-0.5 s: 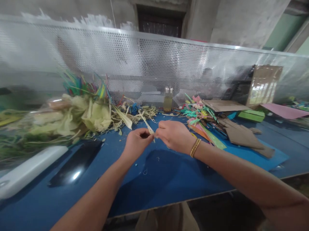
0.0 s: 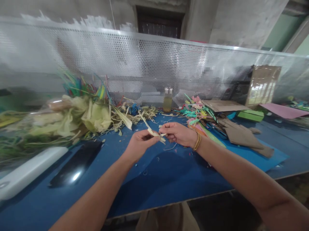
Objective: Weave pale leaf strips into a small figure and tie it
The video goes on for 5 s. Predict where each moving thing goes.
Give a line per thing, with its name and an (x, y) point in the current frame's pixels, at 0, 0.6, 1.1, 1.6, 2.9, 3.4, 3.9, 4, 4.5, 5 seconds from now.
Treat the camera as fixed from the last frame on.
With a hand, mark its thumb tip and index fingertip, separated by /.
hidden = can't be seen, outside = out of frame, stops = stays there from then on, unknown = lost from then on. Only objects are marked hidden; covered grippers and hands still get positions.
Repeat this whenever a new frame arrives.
small woven pale leaf figure: (155, 133) (154, 131) (152, 130) (153, 131) (158, 138) (156, 142) (157, 146) (158, 147) (156, 151) (156, 152)
left hand: (161, 139)/(159, 138) (156, 132)/(155, 132) (156, 132)/(154, 135) (159, 134)/(156, 136) (154, 136)/(157, 135) (152, 135)/(151, 138) (155, 135)/(147, 142) (157, 139)/(150, 144) (158, 148)/(157, 151) (158, 147)/(155, 150)
right hand: (159, 131)/(163, 134) (158, 131)/(159, 133) (156, 131)/(156, 132) (158, 132)/(159, 135) (161, 136)/(162, 138) (159, 139)/(160, 141) (160, 143)/(160, 145) (160, 144)/(161, 146) (160, 146)/(159, 148) (161, 146)/(158, 147)

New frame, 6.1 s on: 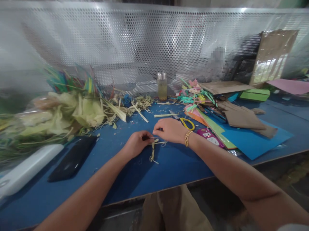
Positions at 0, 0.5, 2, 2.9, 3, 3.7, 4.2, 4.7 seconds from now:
small woven pale leaf figure: (153, 144) (153, 145) (151, 142) (149, 138) (149, 137) (148, 137) (150, 142) (146, 143)
left hand: (154, 140)/(152, 141) (153, 141)/(151, 141) (148, 137)/(151, 135) (147, 132)/(148, 131) (147, 132)/(148, 130) (146, 131)/(146, 129) (145, 138)/(150, 137) (143, 141)/(146, 141)
right hand: (154, 135)/(154, 137) (157, 138)/(157, 140) (157, 137)/(155, 137) (155, 133)/(153, 133) (154, 132)/(150, 130) (152, 130)/(151, 128) (154, 138)/(153, 139) (152, 139)/(151, 141)

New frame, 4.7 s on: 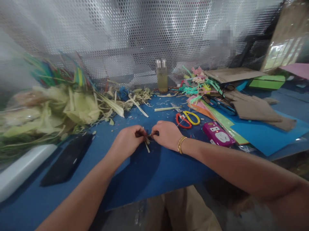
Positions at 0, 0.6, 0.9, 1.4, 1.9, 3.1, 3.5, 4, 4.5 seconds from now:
left hand: (144, 138)/(147, 138) (143, 138)/(143, 139) (140, 139)/(139, 140) (140, 139)/(139, 140) (149, 133)/(147, 133) (149, 134)/(147, 136) (148, 135)/(146, 136) (148, 138)/(144, 131) (144, 136)/(148, 134)
right hand: (154, 136)/(153, 137) (154, 137)/(155, 141) (153, 139)/(155, 141) (154, 137)/(156, 141) (155, 135)/(155, 139) (158, 130)/(159, 131) (154, 136)/(154, 132) (150, 133)/(151, 137) (151, 133)/(152, 137)

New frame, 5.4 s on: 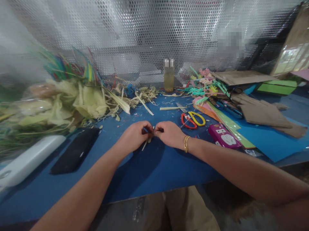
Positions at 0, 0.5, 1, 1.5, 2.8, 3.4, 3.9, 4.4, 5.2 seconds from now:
small woven pale leaf figure: (149, 139) (149, 138) (149, 140) (149, 140) (149, 140) (149, 137) (150, 119) (147, 122) (153, 114)
left hand: (152, 134)/(152, 133) (151, 136)/(152, 134) (151, 136)/(152, 137) (150, 135)/(153, 138) (146, 133)/(146, 137) (151, 138)/(148, 134) (154, 123)/(150, 122) (150, 121)/(144, 125) (159, 116)/(154, 119)
right hand: (156, 133)/(155, 136) (157, 133)/(155, 136) (155, 133)/(155, 136) (156, 133)/(156, 137) (160, 148)/(162, 151) (163, 128)/(163, 129) (155, 120)/(157, 120) (159, 121)/(159, 122) (159, 118)/(161, 120)

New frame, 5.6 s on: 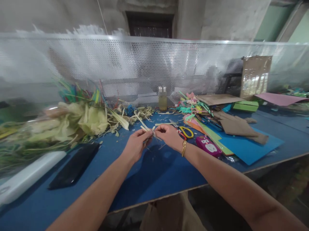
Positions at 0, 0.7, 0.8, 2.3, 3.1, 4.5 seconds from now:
small woven pale leaf figure: (151, 131) (149, 133) (150, 133) (129, 124) (135, 124) (142, 128)
red and yellow handled scissors: (183, 130) (183, 130) (183, 130) (183, 130) hidden (171, 144)
left hand: (154, 131)/(151, 134) (154, 133)/(150, 134) (154, 133)/(149, 134) (136, 124)/(131, 127) (140, 125)/(137, 127) (145, 128)/(144, 132)
right hand: (155, 133)/(155, 135) (154, 131)/(155, 133) (154, 131)/(155, 133) (183, 113)/(180, 109) unknown

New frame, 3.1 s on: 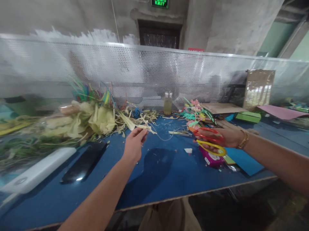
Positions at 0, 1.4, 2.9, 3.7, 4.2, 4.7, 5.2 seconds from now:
small woven pale leaf figure: (144, 128) (151, 132) (153, 135) (152, 135) (155, 136) (153, 134) (156, 137)
red and yellow handled scissors: hidden (175, 147) (177, 145) (179, 144) (175, 129) (170, 133) (170, 133)
left hand: (149, 129)/(146, 131) (155, 132)/(152, 135) (156, 134)/(154, 138) (154, 134)/(155, 135) (158, 135)/(155, 137) (156, 135)/(150, 126) (158, 138)/(158, 132)

